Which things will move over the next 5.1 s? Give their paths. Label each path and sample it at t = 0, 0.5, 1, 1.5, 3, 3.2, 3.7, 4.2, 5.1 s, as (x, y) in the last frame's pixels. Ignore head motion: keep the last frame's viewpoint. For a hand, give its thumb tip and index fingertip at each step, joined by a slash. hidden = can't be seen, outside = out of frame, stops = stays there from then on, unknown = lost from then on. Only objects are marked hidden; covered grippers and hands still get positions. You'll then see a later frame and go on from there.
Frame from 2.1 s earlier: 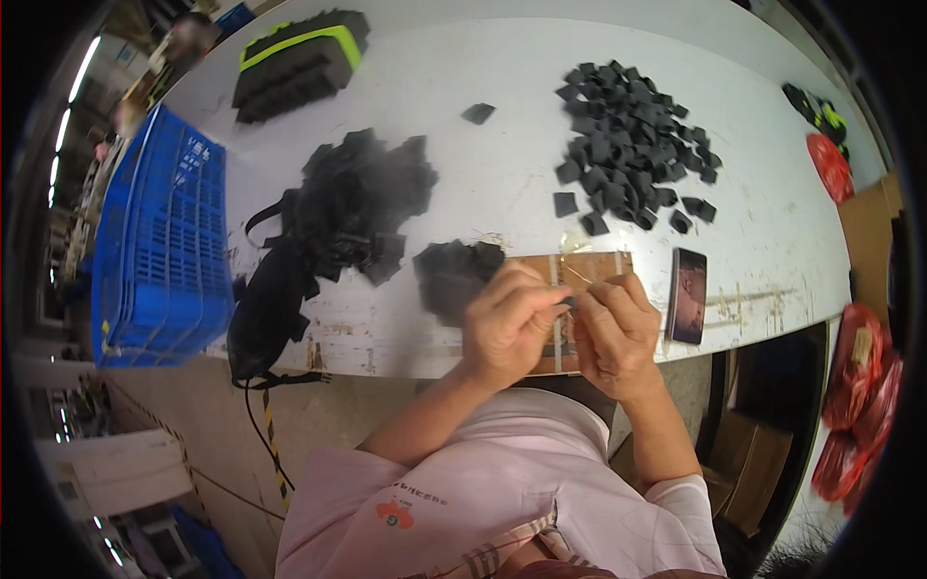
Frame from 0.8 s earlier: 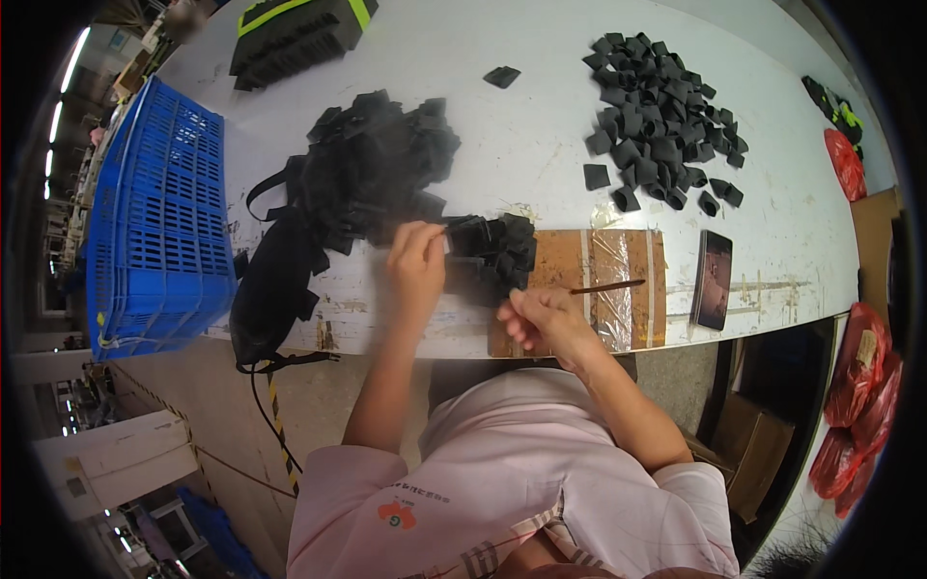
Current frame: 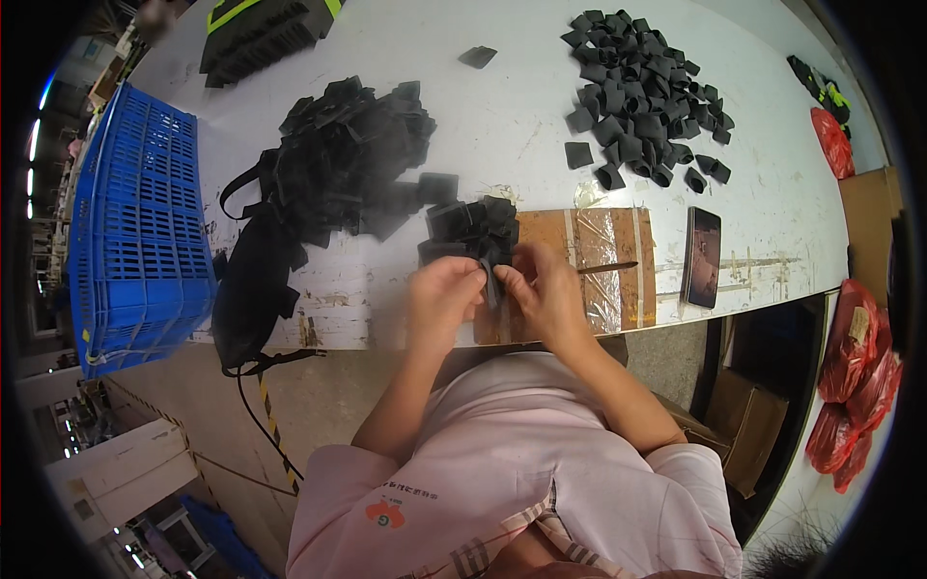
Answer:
small black fabric sleeve: (491, 284) (518, 290) (569, 265) (555, 262) (567, 263) (567, 259) (564, 253) (552, 255) (578, 262)
left hand: (479, 275)/(479, 271) (510, 291)/(507, 273) (570, 256)/(589, 227) (549, 243)/(574, 225) (586, 265)/(586, 225) (587, 256)/(598, 244) (594, 259)/(601, 248) (548, 247)/(562, 240) (566, 255)/(576, 239)
right hand: (494, 277)/(503, 274) (538, 296)/(542, 286) (638, 246)/(621, 275) (611, 227)/(599, 263) (615, 260)/(616, 241) (592, 291)/(614, 260) (585, 279)/(603, 264) (595, 284)/(609, 257) (620, 282)/(617, 251)

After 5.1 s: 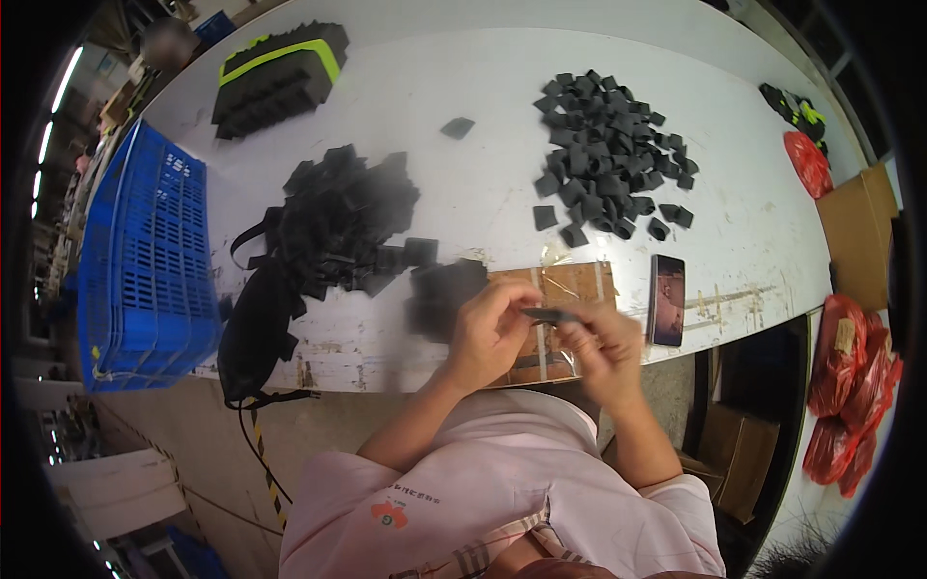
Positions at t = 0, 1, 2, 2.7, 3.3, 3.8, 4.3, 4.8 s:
small black fabric sleeve: (545, 314) (646, 245) stops
small black fabric sleeve: hidden (512, 334) (535, 344) (552, 322) (530, 314) (556, 298) hidden hidden
small black fabric sleeve: (422, 252) (422, 252) (422, 252) (422, 252) (422, 252) (422, 252) (402, 263) (418, 258)
left hand: (525, 309)/(531, 295) (484, 315)/(492, 316) (522, 336)/(523, 322) (539, 313)/(526, 267) (497, 304)/(500, 301) (483, 294)/(484, 291) (402, 276)/(400, 275) (438, 306)/(438, 299)
right hand: (566, 330)/(563, 304) (528, 356)/(531, 335) (550, 339)/(550, 348) (566, 310)/(568, 299) (555, 327)/(558, 307) (574, 314)/(580, 314) (507, 366)/(518, 375) (485, 299)/(482, 310)

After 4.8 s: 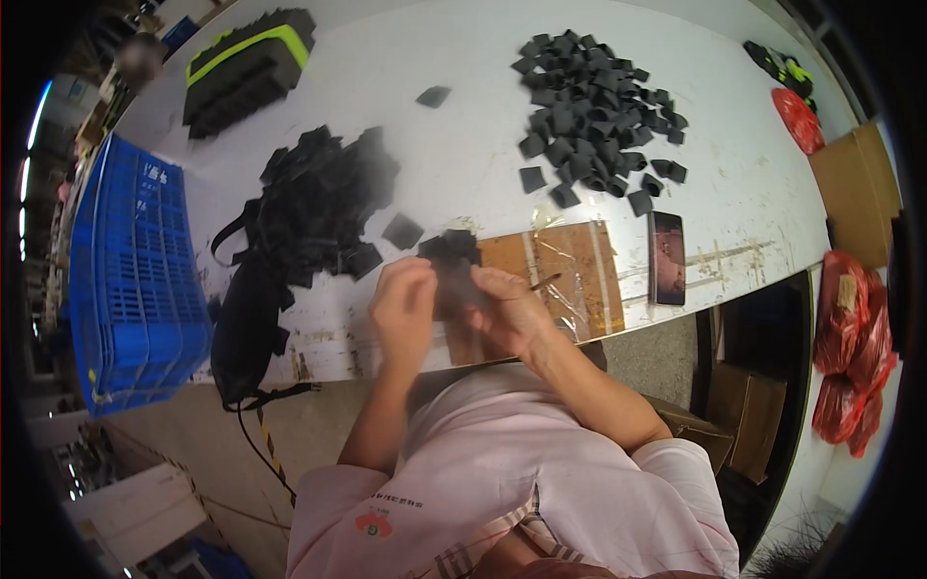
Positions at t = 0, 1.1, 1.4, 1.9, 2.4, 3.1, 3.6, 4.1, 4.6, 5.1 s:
small black fabric sleeve: (456, 289) (474, 303) (476, 308) (480, 315) (483, 322) (502, 324) (525, 333) (528, 275) (509, 290) (473, 299)
left hand: (428, 279)/(426, 272) (465, 307)/(464, 307) (465, 313)/(464, 308) (468, 313)/(468, 313) (473, 319)/(473, 320) (493, 328)/(492, 309) (507, 310)/(515, 291) (499, 272)/(510, 245) (488, 290)/(493, 257) (451, 289)/(450, 279)
right hand: (477, 268)/(474, 280) (486, 322)/(484, 303) (478, 326)/(484, 308) (491, 331)/(499, 320) (498, 327)/(502, 323) (511, 320)/(515, 308) (554, 307)/(542, 322) (543, 243)/(538, 274) (528, 268)/(517, 282) (509, 274)/(498, 283)

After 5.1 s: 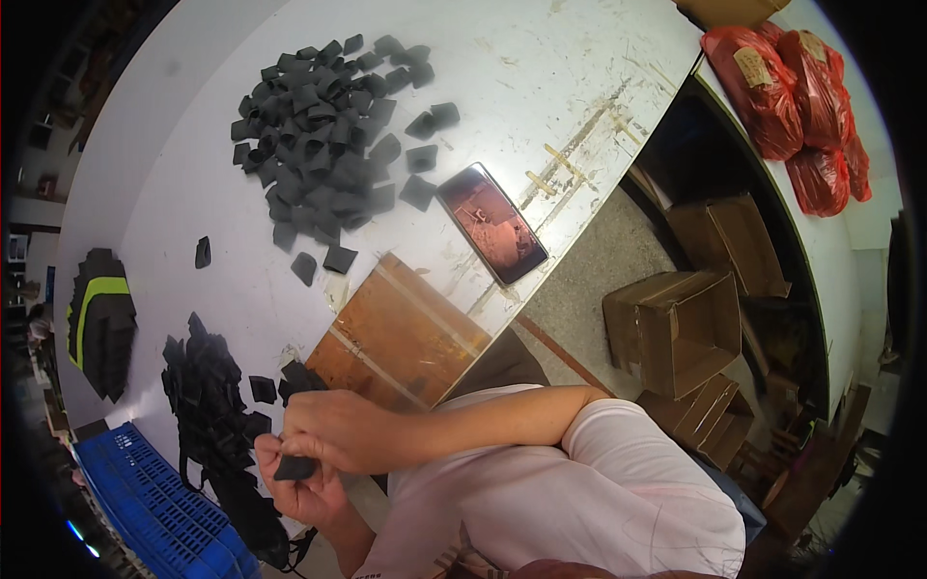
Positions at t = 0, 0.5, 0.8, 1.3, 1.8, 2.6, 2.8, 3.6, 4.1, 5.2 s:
smartphone: (492, 223) (492, 223) (492, 223) (492, 223) (492, 223) (492, 223) (490, 222) (472, 243) stops
small black fabric sleeve: (295, 468) (283, 483) (278, 476) (275, 475) (275, 476) (278, 476) (279, 476) stops
left hand: (283, 464)/(280, 452) (266, 461)/(269, 470) (264, 470)/(263, 467) (255, 468)/(256, 448) (259, 472)/(258, 447) (260, 467)/(260, 445) (262, 467)/(262, 444) (264, 468)/(269, 458) (265, 467)/(272, 462) (264, 467)/(272, 466)
right hand: (290, 448)/(301, 443) (287, 467)/(301, 451) (348, 409)/(366, 387) (375, 411)/(392, 394) (369, 413)/(383, 398) (501, 286)/(558, 236) (496, 288)/(551, 230) (512, 241)/(513, 229) (502, 265)/(506, 222) (539, 269)/(545, 248)

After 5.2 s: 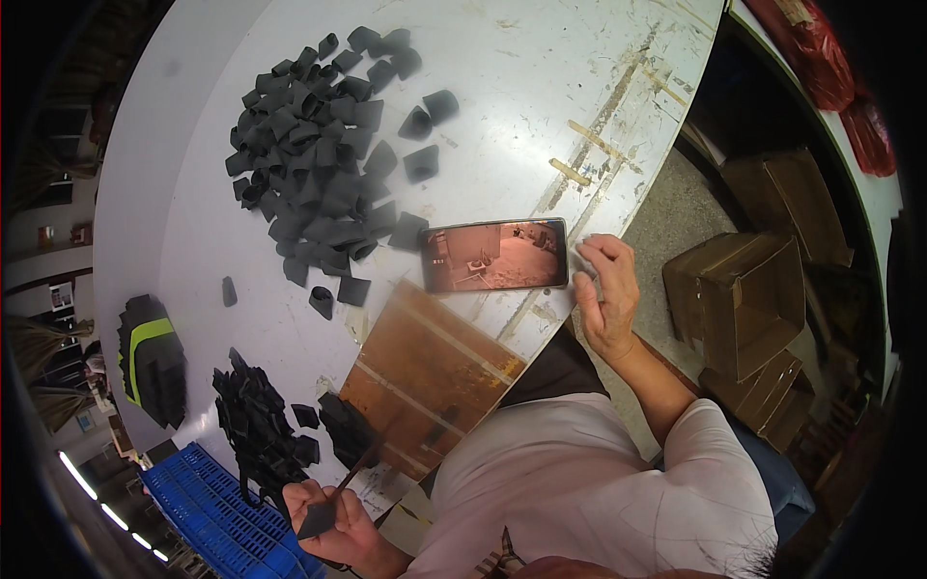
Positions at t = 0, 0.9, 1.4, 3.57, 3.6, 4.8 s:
small black fabric sleeve: (317, 518) (318, 510) (339, 479) hidden hidden hidden
left hand: (298, 507)/(305, 505) (315, 510)/(307, 502) (329, 495)/(312, 477) (311, 404)/(300, 406) (314, 402)/(304, 404) (387, 474)/(386, 471)
right hand: (575, 279)/(581, 254) (603, 239)/(604, 225) (535, 298)/(536, 273) (274, 413)/(293, 390) (288, 404)/(304, 377) (383, 481)/(375, 477)

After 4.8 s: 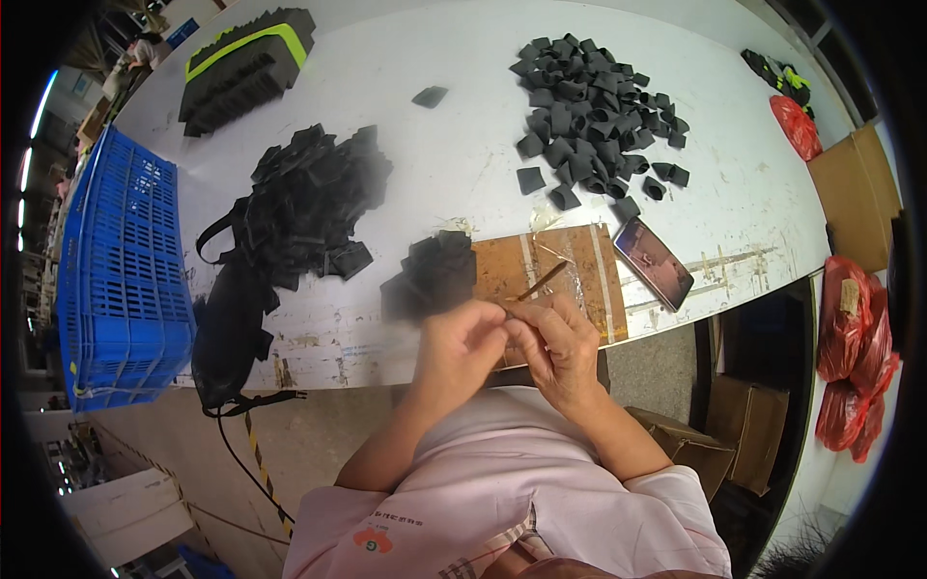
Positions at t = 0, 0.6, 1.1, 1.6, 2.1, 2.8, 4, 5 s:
small black fabric sleeve: (507, 317) (531, 313) (538, 275) (540, 278) (528, 262) (550, 259) hidden hidden
small black fabric sleeve: hidden hidden hidden hidden hidden hidden (423, 310) (401, 293)
left hand: (501, 330)/(502, 325) (522, 312)/(517, 292) (506, 267)/(520, 246) (524, 263)/(509, 217) (482, 258)/(495, 245) (520, 249)/(529, 249) (373, 300)/(373, 300) (394, 288)/(395, 288)
right hand: (514, 327)/(526, 315) (548, 305)/(548, 314) (556, 245)/(547, 274) (553, 246)/(546, 264) (544, 279)/(558, 262) (557, 263)/(571, 273) (436, 324)/(445, 315) (412, 303)/(416, 300)

